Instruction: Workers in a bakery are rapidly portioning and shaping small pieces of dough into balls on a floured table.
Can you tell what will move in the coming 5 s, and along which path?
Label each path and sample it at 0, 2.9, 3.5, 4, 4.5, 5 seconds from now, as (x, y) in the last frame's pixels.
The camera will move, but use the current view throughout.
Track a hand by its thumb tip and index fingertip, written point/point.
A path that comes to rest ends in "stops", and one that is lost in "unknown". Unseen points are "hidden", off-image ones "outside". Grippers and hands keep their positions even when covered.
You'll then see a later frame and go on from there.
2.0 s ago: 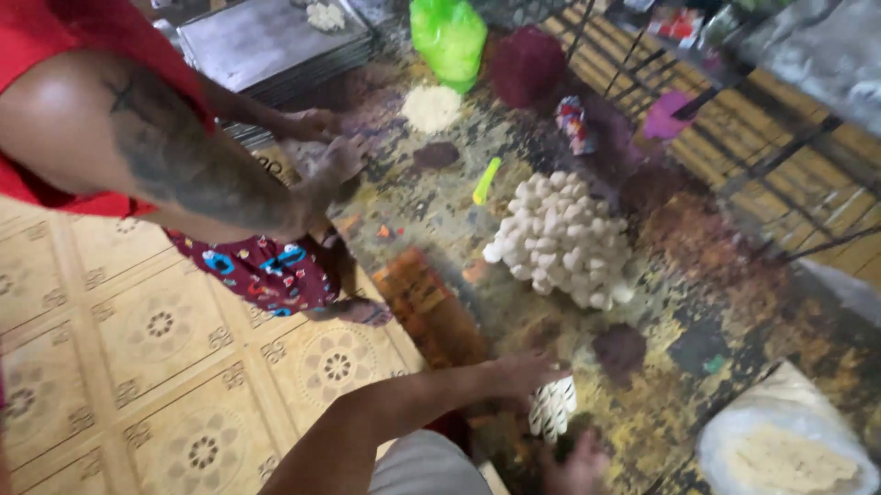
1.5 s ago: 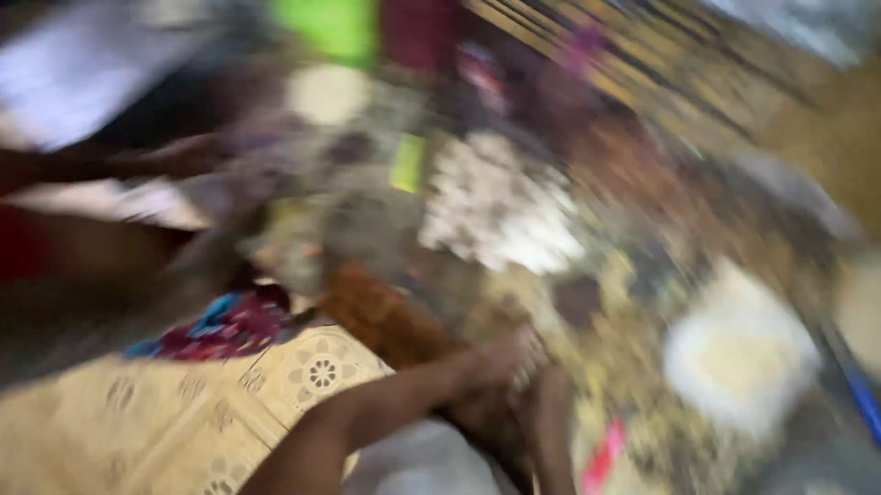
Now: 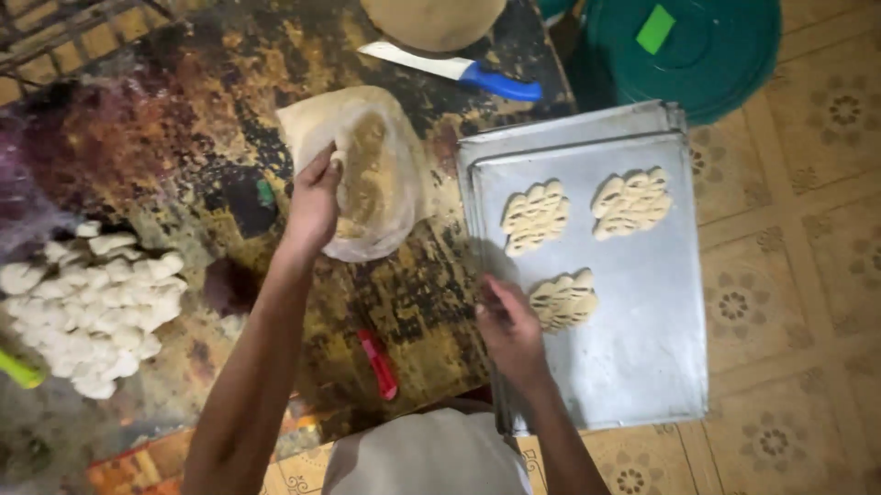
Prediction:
red box cutter: (377, 363) (366, 360) (389, 309) (388, 322) stops
plastic bag of crumbs: (355, 172) (328, 187) stops
small white dough piece: hidden hidden (158, 293) (200, 392) (183, 406) (261, 383)
left hand: (343, 177)/(346, 153) (246, 338)/(207, 304) (169, 308)/(165, 296) (200, 392)/(196, 376) (178, 405)/(181, 393) (253, 401)/(264, 405)
right hand: (477, 315)/(491, 283) (312, 360)/(322, 354) (344, 337)/(348, 313) (214, 331)/(197, 318) (215, 337)/(227, 334) (293, 397)/(279, 374)

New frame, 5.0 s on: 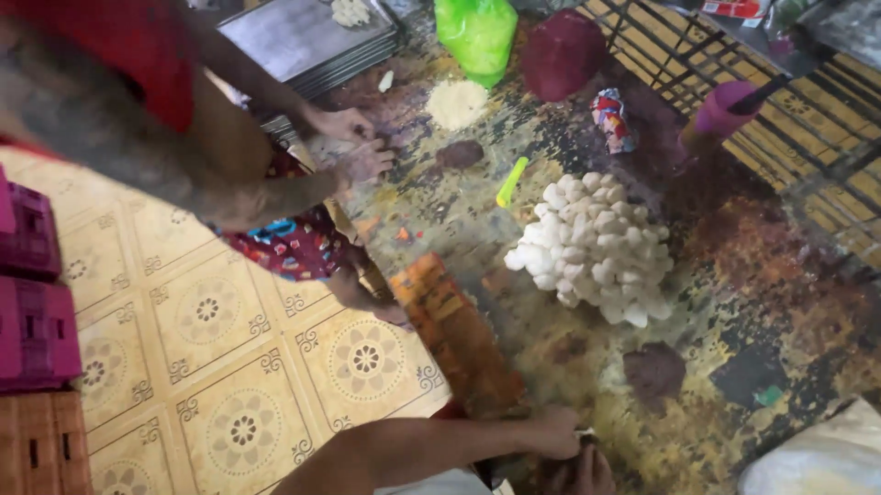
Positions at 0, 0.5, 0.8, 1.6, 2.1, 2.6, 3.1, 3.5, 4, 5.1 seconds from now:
small white dough piece: (584, 433) (588, 445) (580, 447) (583, 445) (580, 454) (586, 456) (565, 448) (592, 409) stops
left hand: (582, 443)/(570, 447) (578, 448)/(577, 447) (570, 454)/(591, 440) (573, 454)/(585, 439) (576, 454)/(586, 441) (577, 458)/(588, 446) (546, 452)/(561, 429) (552, 374)/(549, 384) (541, 312)/(538, 307) (564, 450)/(553, 456)
right hand: (567, 462)/(589, 444) (590, 454)/(596, 443) (582, 450)/(599, 444) (583, 462)/(597, 452) (586, 473)/(595, 448) (585, 469)/(596, 457) (570, 463)/(574, 457) (598, 410)/(603, 413) (637, 399)/(645, 394) (544, 472)/(568, 447)

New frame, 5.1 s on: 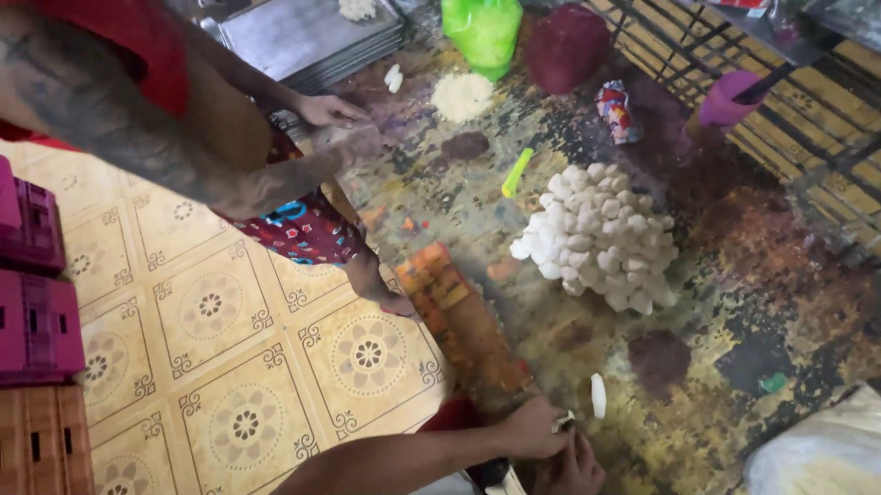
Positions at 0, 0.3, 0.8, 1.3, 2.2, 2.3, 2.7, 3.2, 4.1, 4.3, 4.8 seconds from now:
small white dough piece: (563, 421) (565, 430) (556, 432) (560, 431) (560, 432) (558, 435) (556, 439) (555, 439) (610, 460) stops
left hand: (569, 429)/(558, 436) (564, 426)/(563, 425) (549, 434)/(565, 424) (557, 429)/(561, 416) (545, 414)/(562, 410) (556, 436)/(567, 427) (547, 435)/(554, 428) (529, 435)/(552, 415) (590, 422)/(610, 388) stops
right hand: (549, 453)/(572, 428) (560, 460)/(569, 435) (560, 440)/(573, 434) (559, 437)/(575, 431) (561, 448)/(573, 433) (558, 452)/(572, 436) (557, 450)/(566, 438) (550, 457)/(561, 449) (609, 468)/(629, 467) stops

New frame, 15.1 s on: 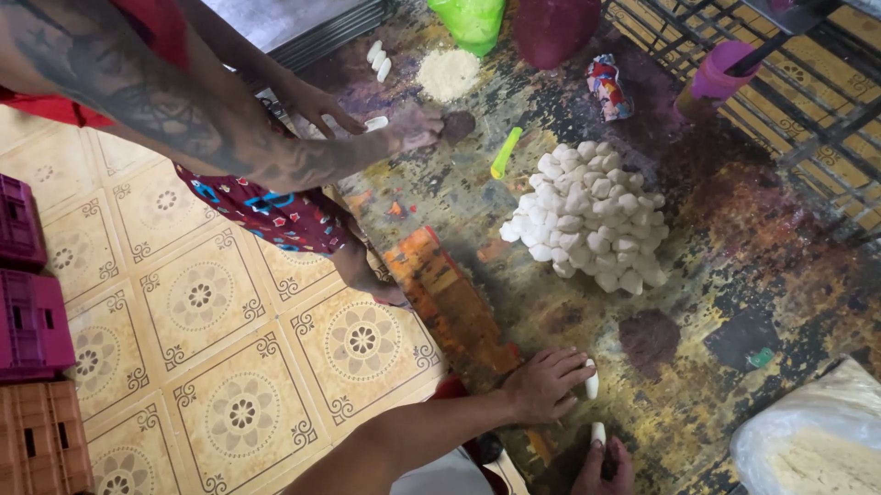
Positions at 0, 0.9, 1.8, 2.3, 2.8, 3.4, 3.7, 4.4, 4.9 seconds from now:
small white dough piece: (597, 435) (606, 376) (605, 385) stops
small white dough piece: hidden hidden hidden (526, 377) (563, 427) (560, 422) (561, 423) stops
left hand: (576, 398)/(594, 368) (569, 369)/(587, 337) (515, 204)/(516, 220) (530, 385)/(528, 380) (571, 431)/(563, 428) (551, 416)/(560, 417) (550, 424)/(565, 415) (549, 427)/(560, 417) (563, 433)/(571, 413)
right hand: (600, 444)/(614, 441) (605, 390)/(620, 385) (620, 337)/(635, 323) (610, 364)/(615, 363) (579, 455)/(585, 447) (575, 436)/(579, 417) (563, 429)/(570, 428) (566, 447)/(572, 434) (563, 435)/(572, 423)

